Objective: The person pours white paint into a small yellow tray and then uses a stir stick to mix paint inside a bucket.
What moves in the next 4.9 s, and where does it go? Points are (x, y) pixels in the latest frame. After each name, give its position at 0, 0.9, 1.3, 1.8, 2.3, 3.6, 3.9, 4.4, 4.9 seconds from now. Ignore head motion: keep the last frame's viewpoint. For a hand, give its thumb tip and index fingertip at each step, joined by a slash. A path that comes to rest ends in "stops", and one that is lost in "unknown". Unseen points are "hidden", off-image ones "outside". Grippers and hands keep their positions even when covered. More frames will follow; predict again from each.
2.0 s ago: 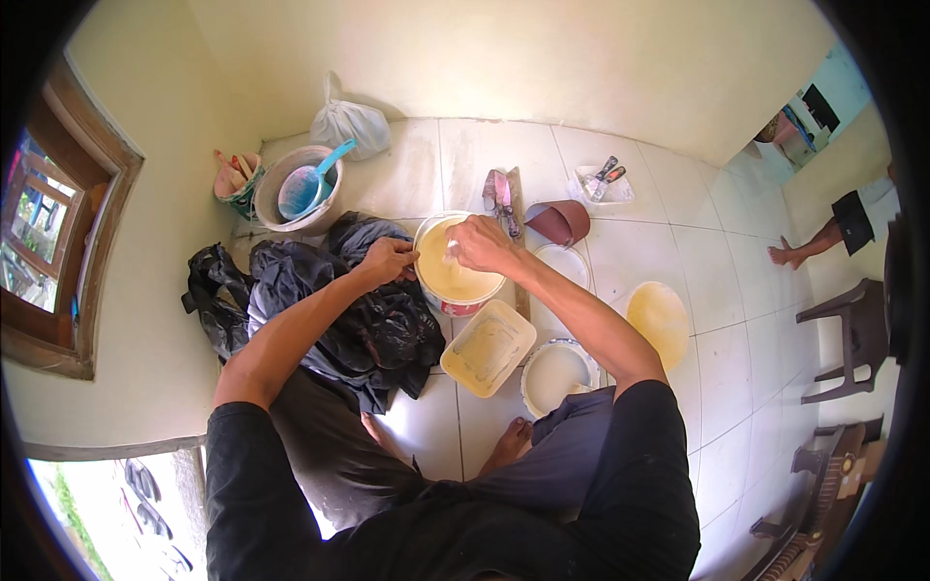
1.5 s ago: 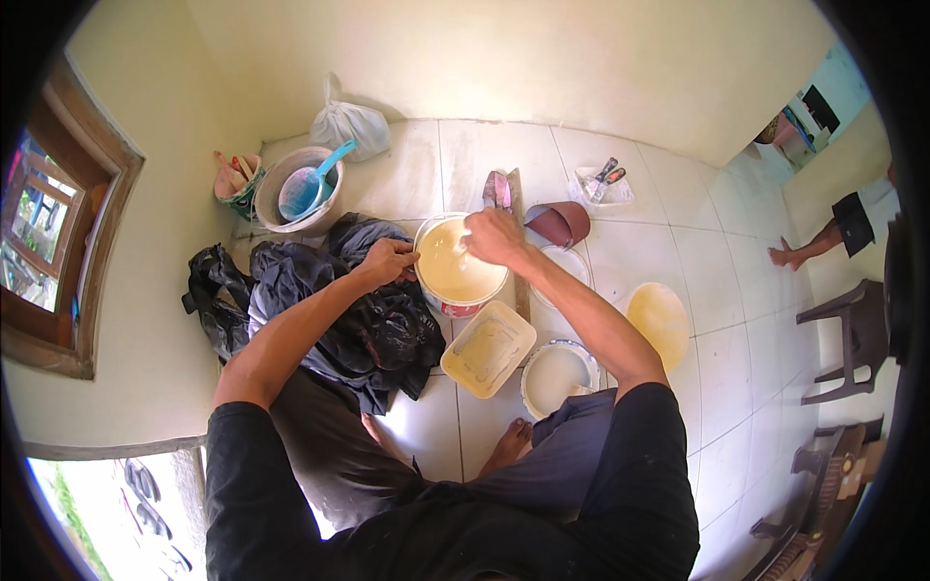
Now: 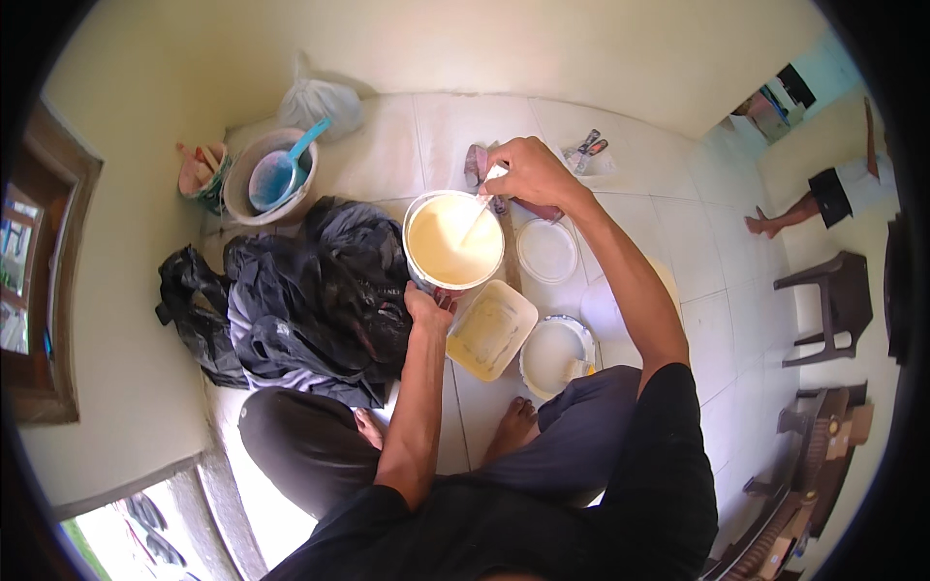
paint stir stick: (475, 221) (523, 230) (524, 224) (526, 233) (561, 229) (536, 228) (537, 226) (539, 230) (541, 237)
right hand: (487, 194)/(494, 178) (528, 202)/(542, 202) (538, 207)/(543, 203) (557, 218)/(556, 214) (594, 204)/(596, 209) (592, 205)/(592, 217) (590, 205)/(589, 215) (585, 221)/(577, 221) (587, 231)/(577, 227)

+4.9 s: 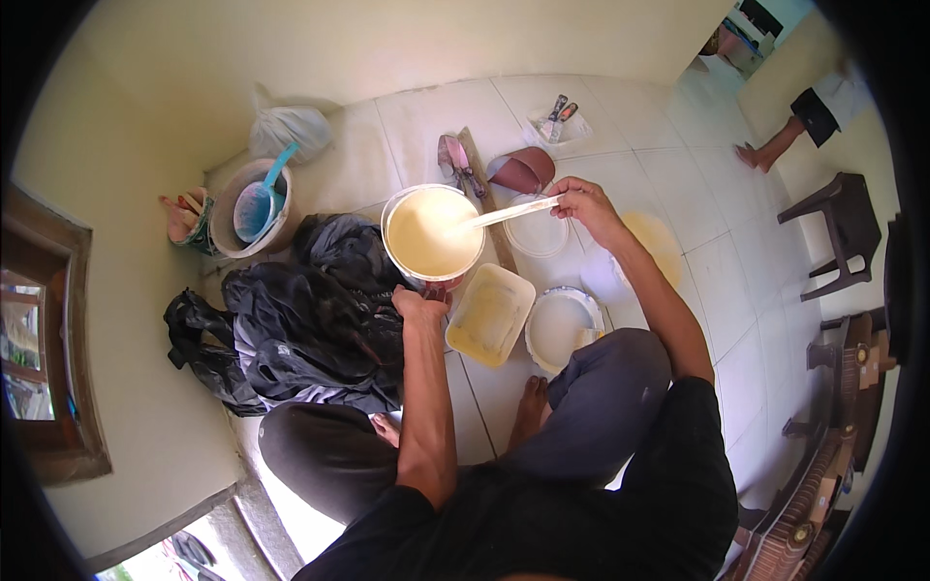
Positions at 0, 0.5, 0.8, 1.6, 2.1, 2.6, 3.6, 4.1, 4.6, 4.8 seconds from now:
red and white paint bucket: (433, 237) (438, 238) (437, 236) (444, 236) (441, 240) (438, 243) (441, 238) (449, 241) (450, 248) (451, 250)
paint stir stick: (511, 212) (535, 284) (512, 307) stops
left hand: (396, 287)/(426, 277) (397, 282)/(432, 280) (395, 281)/(428, 280) (411, 279)/(428, 263) (417, 280)/(439, 266) (416, 281)/(441, 266) (386, 245)/(436, 223) (395, 238)/(432, 220) stops
right hand: (563, 197)/(553, 195) (577, 238)/(572, 243) (545, 262)/(544, 270) (522, 209)/(526, 194) (405, 201)/(393, 200) (418, 207)/(427, 197) (447, 237)/(471, 225) (474, 263)/(496, 249) (487, 280)/(509, 263) (491, 287)/(513, 270)

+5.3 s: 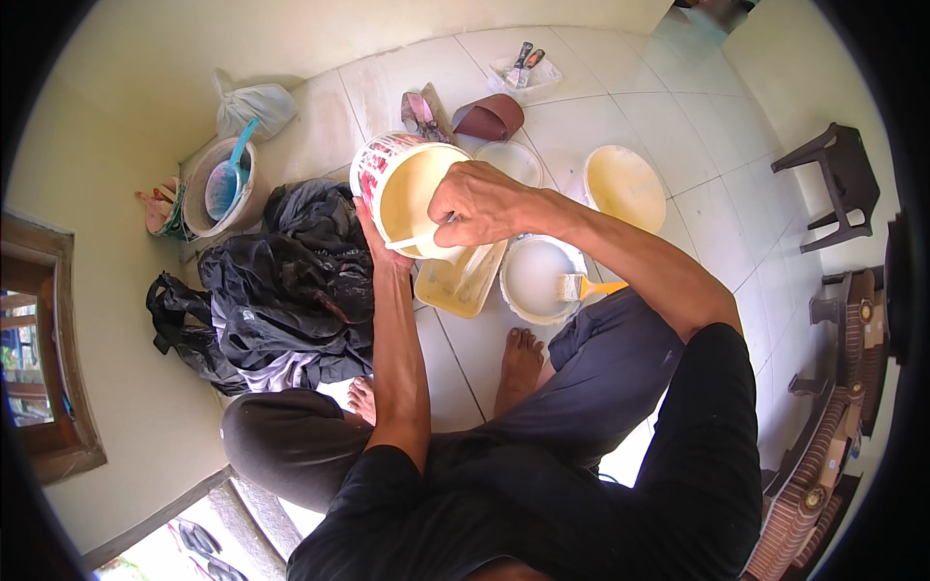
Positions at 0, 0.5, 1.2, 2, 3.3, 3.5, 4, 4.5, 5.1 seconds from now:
left hand: (354, 199)/(393, 176) (354, 199)/(393, 176) (350, 199)/(388, 174) (348, 199)/(387, 174) (356, 199)/(399, 177) (365, 196)/(409, 181) (368, 208)/(402, 209) (363, 218)/(396, 215) (368, 215)/(406, 219)
right hand: (453, 233)/(477, 213) (454, 234)/(479, 214) (449, 238)/(477, 218) (449, 241)/(476, 220) (420, 210)/(450, 194) (405, 195)/(435, 180) (369, 181)/(399, 168) (361, 181)/(388, 169) (370, 169)/(397, 162)

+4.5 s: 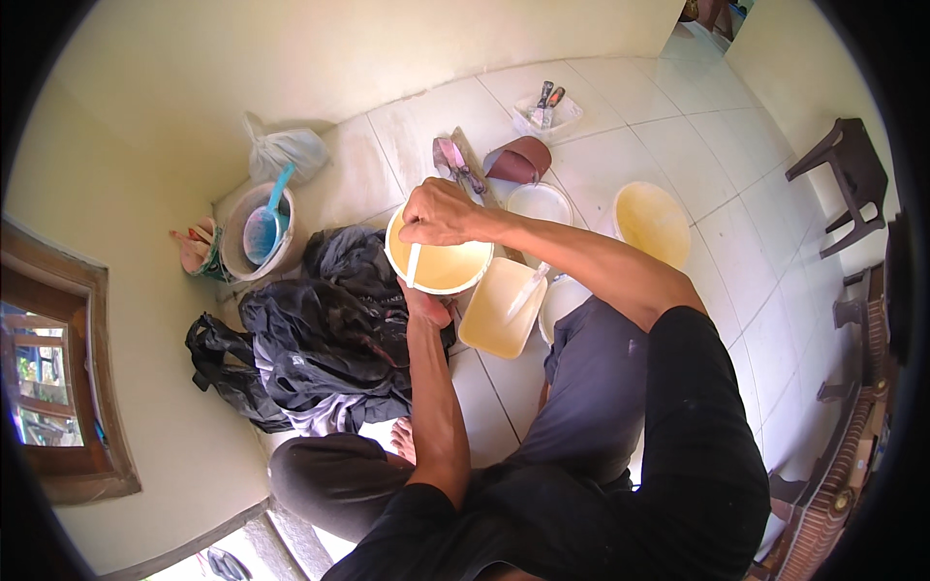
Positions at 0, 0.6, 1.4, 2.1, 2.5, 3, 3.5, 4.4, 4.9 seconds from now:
red and white paint bucket: (439, 251) (445, 250) (416, 230) (418, 217) stops
white bucket with blue rim: (561, 305) (561, 305) (561, 305) (561, 305) (561, 305) (561, 305) (561, 305) (585, 315) (586, 314)
left hand: (406, 263)/(437, 260) (411, 261)/(447, 264) (371, 250)/(414, 255) (603, 125)/(571, 134) (594, 206)/(571, 200) (557, 262)/(542, 250) (521, 257)/(512, 248) (477, 312)/(467, 311) (555, 285)/(552, 283)
right hand: (411, 233)/(435, 221) (417, 220)/(441, 213) (396, 204)/(397, 193) (590, 214)/(596, 215) (655, 343)/(674, 346) (616, 338)/(615, 342) (628, 320)/(620, 318) (630, 319)/(620, 321) (631, 321)/(618, 330)

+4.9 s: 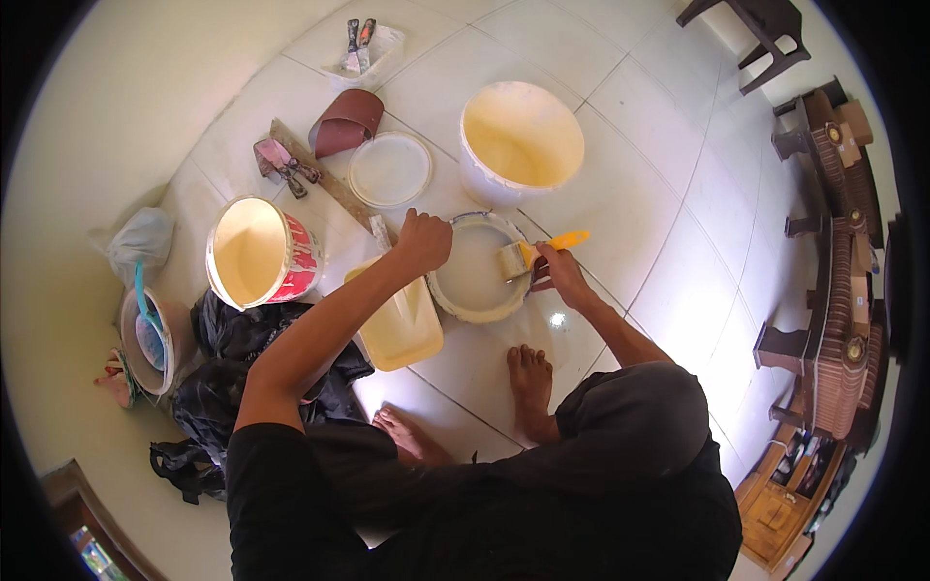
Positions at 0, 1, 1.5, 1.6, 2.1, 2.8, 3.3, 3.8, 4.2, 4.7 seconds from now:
white bucket with blue rim: (478, 267) (484, 266) (451, 277) (447, 277) (437, 278) (438, 279) (466, 269) (480, 270) (472, 274) (420, 343)
paintbrush with yellow handle: (538, 251) (550, 259) (528, 269) (522, 270) (513, 275) (512, 275) (531, 264) (538, 264) (531, 263) (478, 318)
left hand: (436, 241)/(432, 240) (441, 221)/(440, 211) (410, 227)/(410, 219) (405, 225)/(405, 219) (399, 223)/(399, 217) (401, 221)/(403, 214) (435, 215)/(433, 206) (453, 229)/(450, 228) (453, 225)/(441, 214) (321, 280)/(308, 279)
right hand: (541, 242)/(531, 256) (562, 247)/(541, 253) (542, 250)/(524, 250) (539, 251)/(522, 247) (531, 252)/(518, 242) (533, 251)/(516, 242) (555, 244)/(535, 241) (550, 251)/(532, 250) (547, 256)/(531, 259) (443, 233)/(421, 206)

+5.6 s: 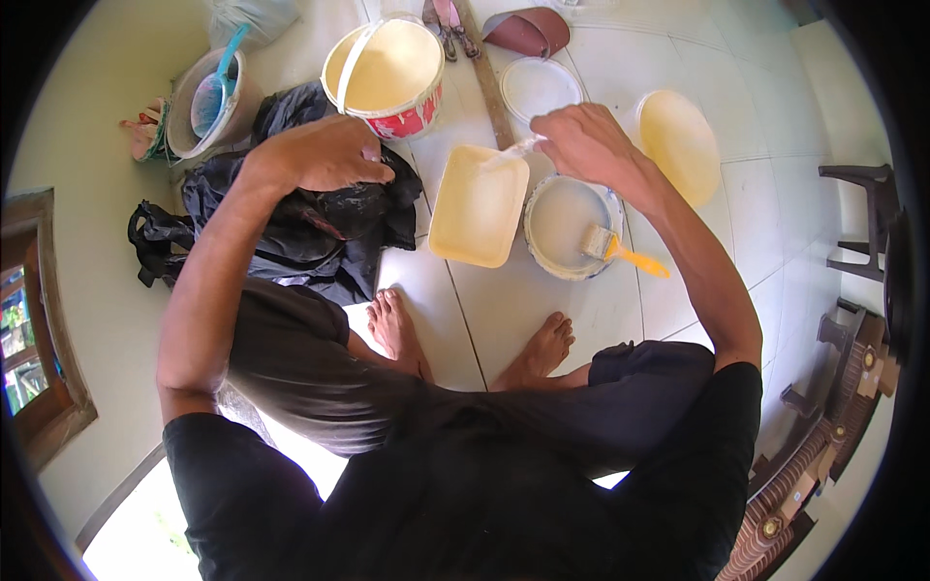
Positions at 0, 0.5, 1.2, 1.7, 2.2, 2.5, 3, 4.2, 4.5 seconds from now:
paint stir stick: (510, 154) (506, 221) (526, 166) (471, 212) (510, 212) (479, 203) (509, 215) (487, 174) (518, 199)
left hand: (386, 173)/(359, 167) (400, 175)/(375, 167) (402, 173)/(381, 165) (407, 173)/(385, 165) unknown
right hand: (546, 147)/(551, 139) (528, 205)/(544, 198) (553, 169)/(563, 167) (504, 207)/(514, 203) (545, 203)/(551, 201) (515, 196)/(519, 193) (529, 203)/(546, 199) (518, 170)/(531, 169) (538, 192)/(551, 189)

